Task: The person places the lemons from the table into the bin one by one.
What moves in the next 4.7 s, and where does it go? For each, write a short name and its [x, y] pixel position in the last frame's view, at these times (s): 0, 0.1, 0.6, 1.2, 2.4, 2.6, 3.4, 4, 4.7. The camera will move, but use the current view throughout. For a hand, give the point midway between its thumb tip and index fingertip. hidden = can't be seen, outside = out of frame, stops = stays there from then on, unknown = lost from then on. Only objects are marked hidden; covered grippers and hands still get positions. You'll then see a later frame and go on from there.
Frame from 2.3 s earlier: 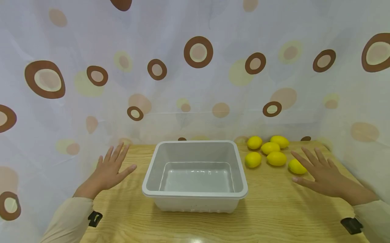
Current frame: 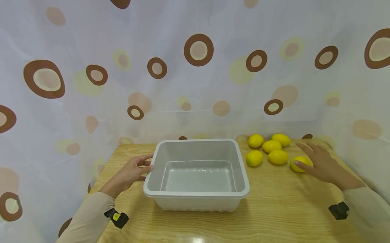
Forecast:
yellow lemon: [300, 164] [300, 164] [299, 164] [299, 164] [295, 155] [292, 152] [257, 134] [229, 130] [206, 136]
right hand: [295, 152] [296, 150] [295, 157] [296, 159] [290, 151] [286, 149] [254, 131] [226, 130] [204, 135]

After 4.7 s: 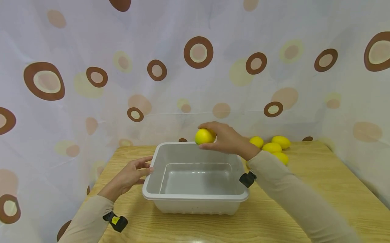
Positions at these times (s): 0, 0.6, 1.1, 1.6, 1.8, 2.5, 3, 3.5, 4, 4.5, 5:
yellow lemon: [205, 138] [198, 150] [200, 161] [207, 168] [210, 170] [212, 171] [217, 177] stops
right hand: [203, 137] [197, 150] [200, 162] [209, 168] [213, 171] [215, 172] [218, 170] [217, 171] [213, 169] [208, 165] [204, 153]

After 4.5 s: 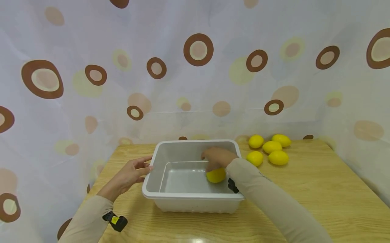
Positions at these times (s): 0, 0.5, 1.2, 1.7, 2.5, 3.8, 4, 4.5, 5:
yellow lemon: [254, 159] [254, 159] [254, 159] [254, 159] [252, 158] [252, 159] [252, 158] [251, 149] [249, 133]
right hand: [208, 164] [204, 152] [234, 135] [249, 141] [248, 154] [251, 156] [251, 155] [249, 146] [248, 131]

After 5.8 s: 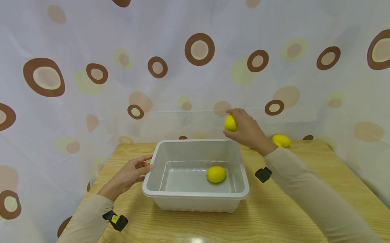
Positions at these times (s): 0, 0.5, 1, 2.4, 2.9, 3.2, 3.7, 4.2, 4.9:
yellow lemon: [231, 123] [210, 127] [196, 147] [200, 167] [200, 168] [199, 175] [201, 178] stops
right hand: [229, 121] [208, 127] [195, 148] [202, 168] [202, 168] [204, 170] [204, 170] [203, 170] [199, 168]

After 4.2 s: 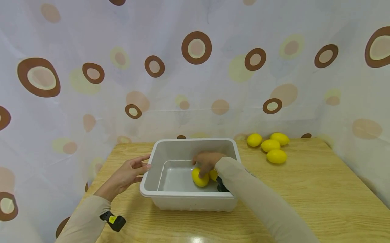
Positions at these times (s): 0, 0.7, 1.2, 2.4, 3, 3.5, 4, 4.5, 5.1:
right hand: [201, 170] [197, 167] [190, 162] [252, 133] [269, 148] [270, 154] stops

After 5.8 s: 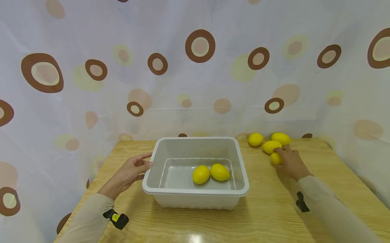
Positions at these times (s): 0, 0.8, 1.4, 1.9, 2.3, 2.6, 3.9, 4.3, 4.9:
yellow lemon: [278, 158] [264, 143] [240, 134] [201, 139] [187, 152] [187, 157] [192, 165] [187, 175] [187, 175]
right hand: [275, 156] [261, 143] [237, 134] [202, 140] [189, 153] [189, 158] [195, 164] stops

